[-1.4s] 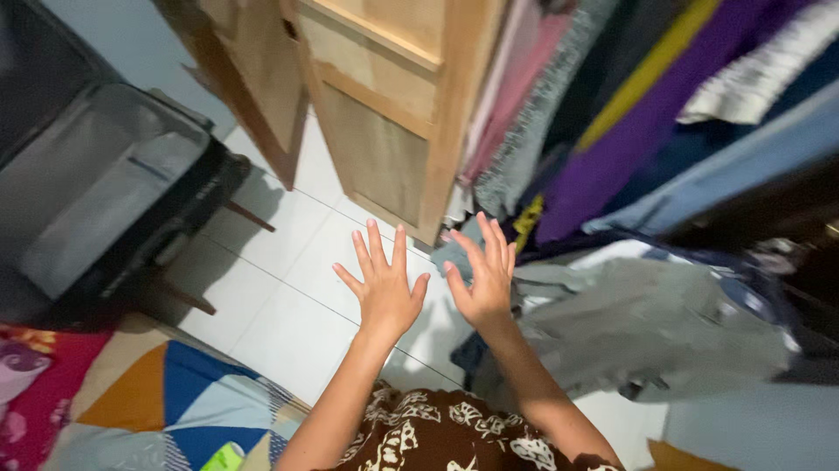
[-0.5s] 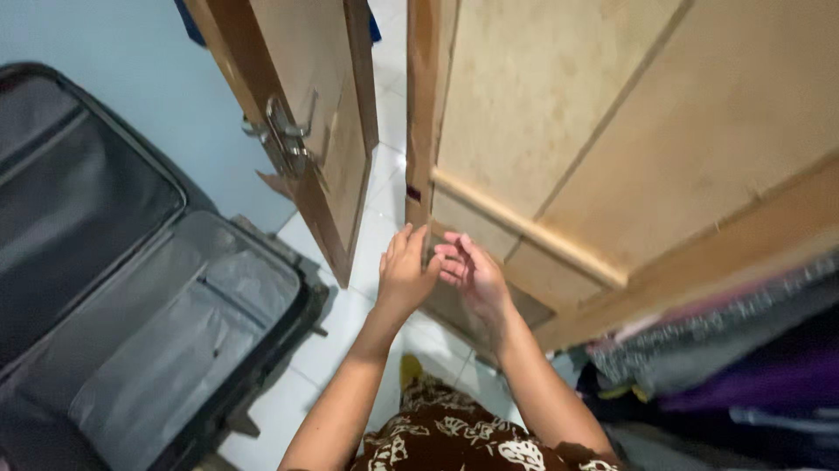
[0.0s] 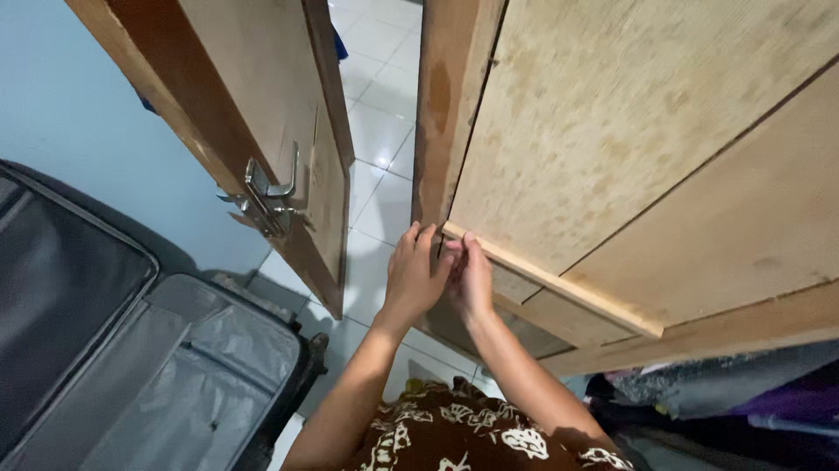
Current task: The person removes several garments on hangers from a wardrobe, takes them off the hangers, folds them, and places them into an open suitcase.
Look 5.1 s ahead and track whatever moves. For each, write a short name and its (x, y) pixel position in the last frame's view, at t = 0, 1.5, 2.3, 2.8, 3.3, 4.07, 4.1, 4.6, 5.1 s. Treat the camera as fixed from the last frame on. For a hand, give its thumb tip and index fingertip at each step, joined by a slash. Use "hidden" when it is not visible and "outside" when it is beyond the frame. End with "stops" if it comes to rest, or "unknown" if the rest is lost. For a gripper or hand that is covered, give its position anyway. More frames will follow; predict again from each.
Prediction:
wooden wardrobe door with mirror: (590, 183) (706, 344) (774, 215) (723, 153) (788, 172) (771, 195) (772, 194) (752, 205) (757, 212)
left hand: (449, 258)/(428, 225) (604, 455)/(603, 417) (771, 365)/(778, 359) (788, 313)/(796, 300) (812, 352)/(822, 348) (781, 336)/(780, 330) (780, 337)/(780, 330) (782, 325)/(779, 317) (732, 396)/(742, 366)
right hand: (472, 239)/(450, 250) (609, 415)/(597, 403) (742, 366)/(736, 350) (741, 308)/(736, 297) (713, 277)/(728, 249) (807, 338)/(794, 320) (814, 342)/(801, 323) (767, 359)/(765, 353) (780, 407)/(768, 390)

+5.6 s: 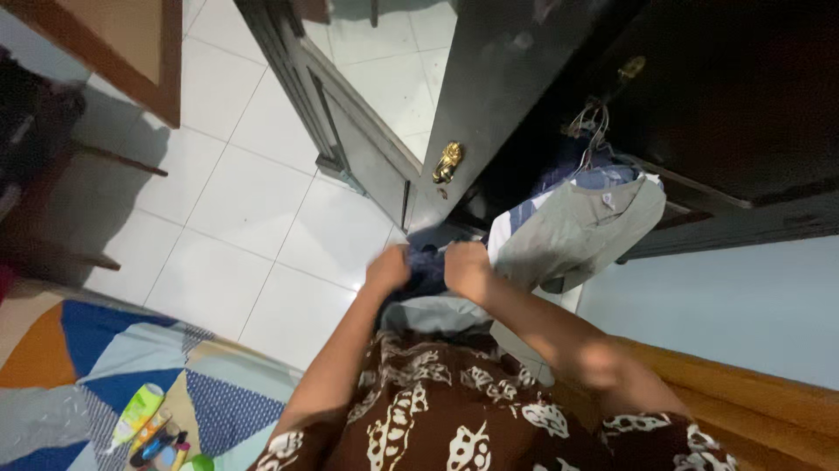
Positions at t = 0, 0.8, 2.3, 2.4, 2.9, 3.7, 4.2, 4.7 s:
wooden wardrobe door with mirror: (400, 92) (378, 85) (358, 54) (356, 57) (355, 55) (370, 59) (378, 64) (371, 82)
bunch of garments on hangers: (557, 242) (533, 227) (524, 218) (523, 216) (522, 228) (532, 222) (538, 225) (539, 240)
left hand: (403, 262)/(408, 254) (446, 214)/(454, 181) (423, 206)/(434, 171) (428, 210)/(432, 174) (429, 165)/(447, 153) (473, 161)/(465, 128) (476, 156)/(469, 150) (437, 186)/(427, 184)
right hand: (453, 270)/(457, 262) (444, 310)/(440, 303) (456, 207)/(460, 174) (459, 206)/(463, 169) (486, 233)/(472, 231) (458, 218)/(457, 213) (465, 206)/(468, 178) (452, 203)/(465, 189)

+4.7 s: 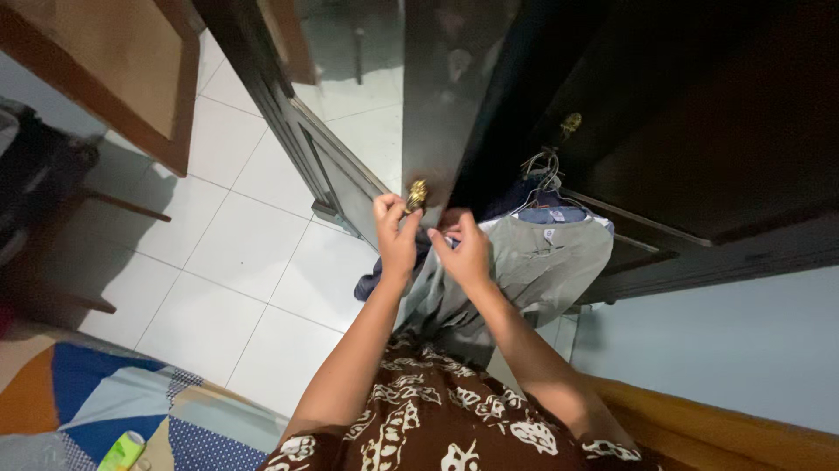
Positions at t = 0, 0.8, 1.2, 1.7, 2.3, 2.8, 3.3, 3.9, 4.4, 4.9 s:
wooden wardrobe door with mirror: (367, 118) (165, 167) (151, 174) (151, 174) (151, 174) (151, 174) (151, 174) (151, 174) (274, 146) (230, 179)
bunch of garments on hangers: (518, 268) outside stops
light blue-grey cloth: hidden (351, 178) (351, 178) (360, 139) (415, 131) (366, 133) (366, 133) hidden hidden hidden
left hand: (419, 212)/(409, 210) (213, 291)/(186, 288) (299, 266)/(259, 272) (364, 168)/(338, 156) (427, 136)/(415, 117) (371, 206)/(350, 184) (301, 298)/(262, 276) (157, 300)/(93, 288) (116, 284)/(33, 277) (115, 341)/(10, 343)
right hand: (433, 228)/(445, 216) (308, 303)/(293, 276) (342, 228)/(337, 208) (368, 138)/(383, 120) (397, 122)/(412, 101) (380, 194)/(378, 170) (315, 301)/(300, 267) (153, 335)/(127, 290) (161, 314)/(136, 273) (164, 355)/(118, 319)

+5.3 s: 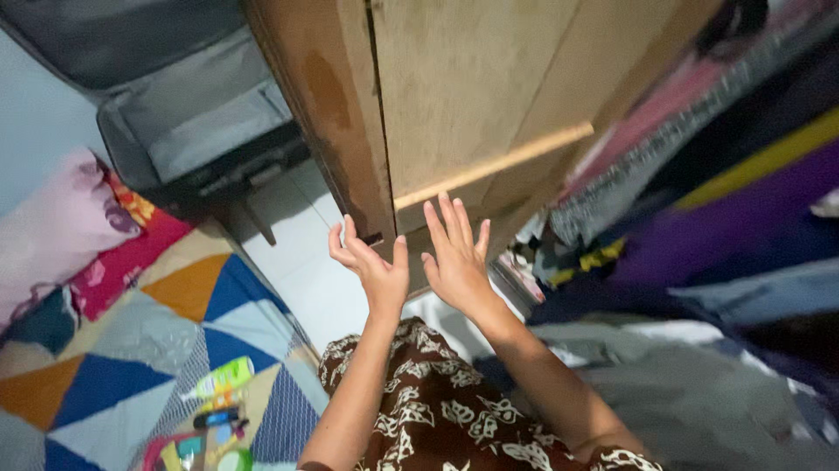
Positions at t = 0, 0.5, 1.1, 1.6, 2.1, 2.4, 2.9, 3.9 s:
wooden wardrobe door with mirror: (452, 124) (472, 154) (654, 177) stops
bunch of garments on hangers: (669, 392) (669, 392) (669, 392) outside outside outside outside outside
left hand: (402, 239)/(347, 218) (478, 296)/(457, 260) (690, 384)/(691, 330) (824, 364)/(832, 313) outside outside outside outside
right hand: (426, 259)/(430, 204) (474, 306)/(485, 259) (682, 367)/(720, 340) (798, 351)/(822, 334) (833, 359)/outside outside outside (809, 357)/(797, 341)

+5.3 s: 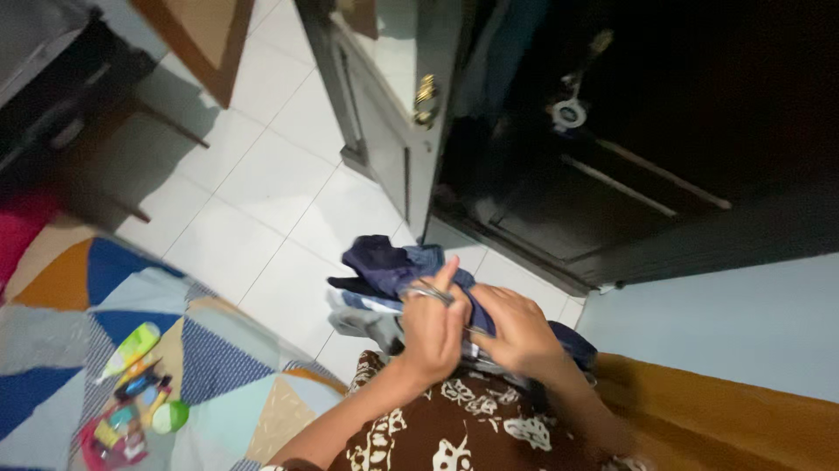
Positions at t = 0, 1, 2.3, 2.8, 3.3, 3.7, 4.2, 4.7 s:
wooden wardrobe door with mirror: (393, 92) (372, 11) (306, 175) stops
bunch of garments on hangers: (419, 301) (325, 197) (322, 132) (89, 274) outside outside outside outside
left hand: (458, 298)/(454, 258) (390, 154)/(399, 167) (363, 73)/(378, 96) (80, 196)/(109, 194) outside outside outside outside
right hand: (471, 336)/(470, 301) (400, 172)/(407, 156) (378, 171)/(392, 108) (181, 246)/(160, 200) outside outside outside outside

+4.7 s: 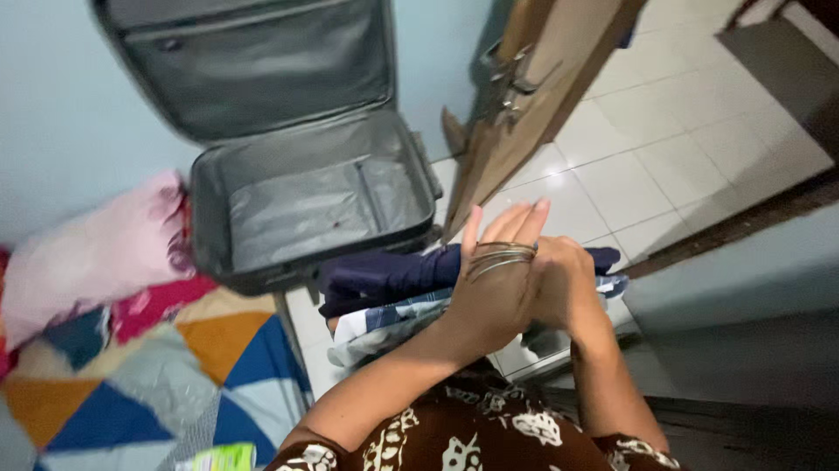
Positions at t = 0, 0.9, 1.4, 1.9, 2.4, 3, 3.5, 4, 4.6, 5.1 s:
bunch of garments on hangers: (426, 298) (624, 153) (619, 141) (603, 152) (597, 162) (564, 174) (570, 165) (543, 182) (564, 176) (562, 181)
navy blue garment: hidden hidden hidden hidden hidden hidden hidden hidden (582, 146) (661, 114)
left hand: (543, 265)/(543, 210) (803, 101)/(811, 48) (667, 89)/(664, 64) (600, 152)/(576, 112) (576, 147)/(547, 155) (549, 158)/(524, 155) (548, 158)/(544, 148) (566, 140)/(550, 134) (553, 140)/(548, 140) (551, 141)/(545, 142)
right hand: (512, 278)/(520, 262) (743, 114)/(747, 101) (631, 119)/(633, 116) (621, 142)/(622, 138) (609, 126)/(599, 117) (569, 148)/(565, 144) (575, 146)/(563, 126) (548, 158)/(547, 154) (584, 132)/(582, 134) (683, 87)/(684, 89)

